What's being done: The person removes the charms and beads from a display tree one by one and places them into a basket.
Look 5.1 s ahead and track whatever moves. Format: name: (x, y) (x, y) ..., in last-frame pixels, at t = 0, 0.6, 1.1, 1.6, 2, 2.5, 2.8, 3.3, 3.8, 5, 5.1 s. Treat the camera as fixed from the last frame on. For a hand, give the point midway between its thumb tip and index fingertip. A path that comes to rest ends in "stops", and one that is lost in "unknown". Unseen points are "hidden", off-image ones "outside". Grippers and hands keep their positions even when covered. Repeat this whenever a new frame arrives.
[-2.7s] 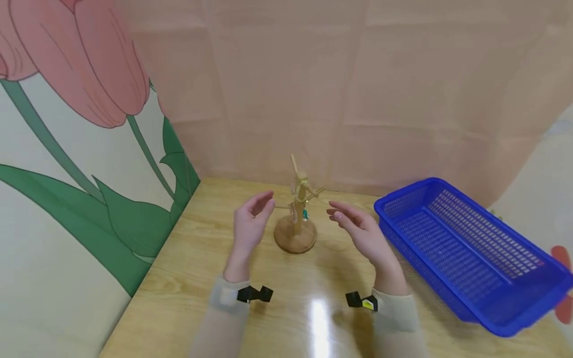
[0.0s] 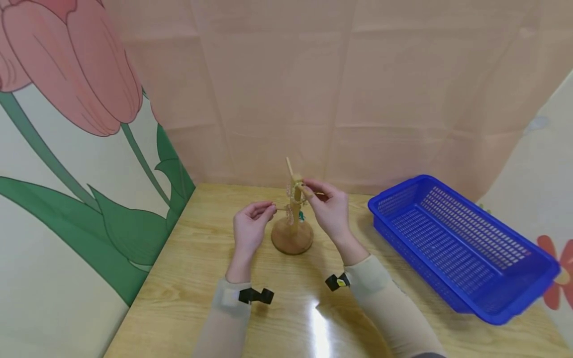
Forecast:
pale yellow bead bracelet: (300, 192) (302, 194) (307, 196) (310, 197) (311, 201) (314, 205) (323, 212) (335, 213) (342, 202) (383, 197) (388, 198)
right hand: (313, 184) (318, 185) (325, 186) (328, 188) (330, 192) (333, 197) (340, 202) (353, 204) (360, 195) (401, 187) (405, 189)

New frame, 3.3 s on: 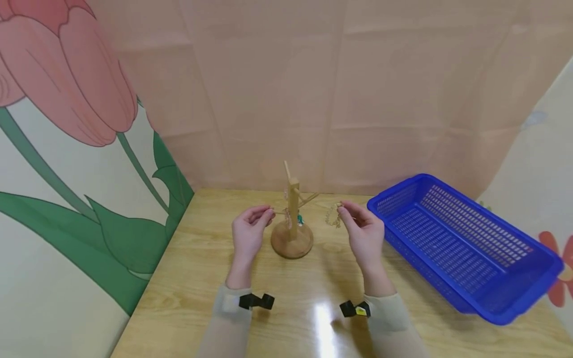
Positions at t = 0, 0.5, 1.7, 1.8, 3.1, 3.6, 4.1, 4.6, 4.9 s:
pale yellow bead bracelet: (334, 215) (340, 204) (380, 198) (385, 199) (433, 208) (436, 224) (433, 231) (423, 228) (423, 228)
right hand: (352, 206) (358, 197) (399, 187) (403, 189) (450, 199) (452, 213) (446, 222) (447, 214) (452, 214)

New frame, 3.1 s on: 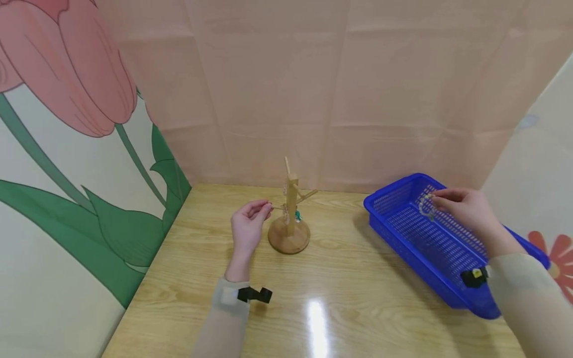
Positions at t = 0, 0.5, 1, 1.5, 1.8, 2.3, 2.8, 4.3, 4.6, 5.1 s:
pale yellow bead bracelet: (428, 205) (430, 220) (427, 227) (417, 223) stops
right hand: (444, 197) (445, 210) (439, 219) (441, 212) (446, 211) (444, 204) (433, 200) (378, 208) (371, 211) (358, 212)

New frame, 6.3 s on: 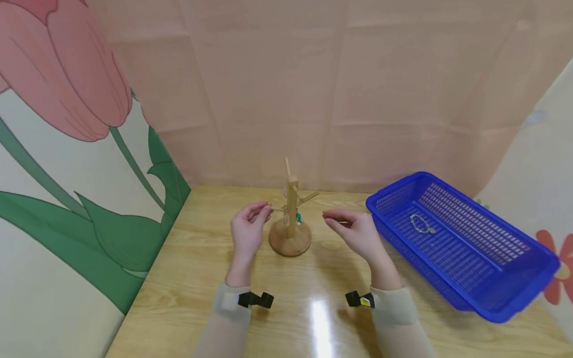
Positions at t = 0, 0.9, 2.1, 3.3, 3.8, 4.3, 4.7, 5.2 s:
green charm: (299, 217) (299, 217) (298, 221) (299, 220) (307, 217) (313, 214) (321, 212) (327, 208)
right hand: (335, 217) (317, 215) (308, 211) (310, 212) (320, 207) (327, 204) (335, 201) (342, 199)

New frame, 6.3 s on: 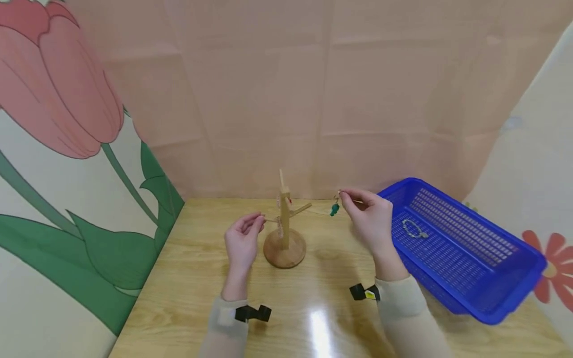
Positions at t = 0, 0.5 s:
green charm: (335, 208) (352, 194)
right hand: (351, 192) (369, 176)

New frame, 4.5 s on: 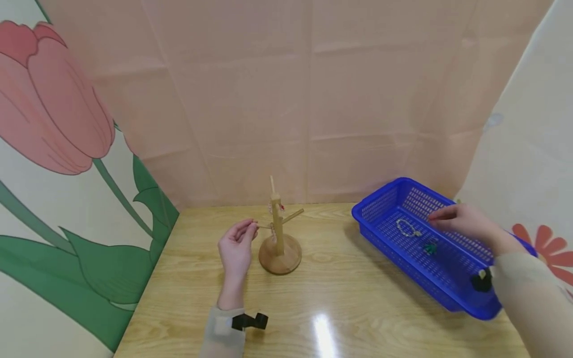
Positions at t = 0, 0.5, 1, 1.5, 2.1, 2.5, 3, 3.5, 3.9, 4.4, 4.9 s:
left hand: (264, 222) (264, 222) (264, 222) (265, 222) (265, 222) (264, 222) (263, 222) (264, 222) (266, 224) (276, 231) (286, 235)
right hand: (440, 222) (429, 211) (412, 216) (396, 220) (362, 222) (343, 225) (325, 219) (321, 223) (321, 228) (326, 229) (328, 228)

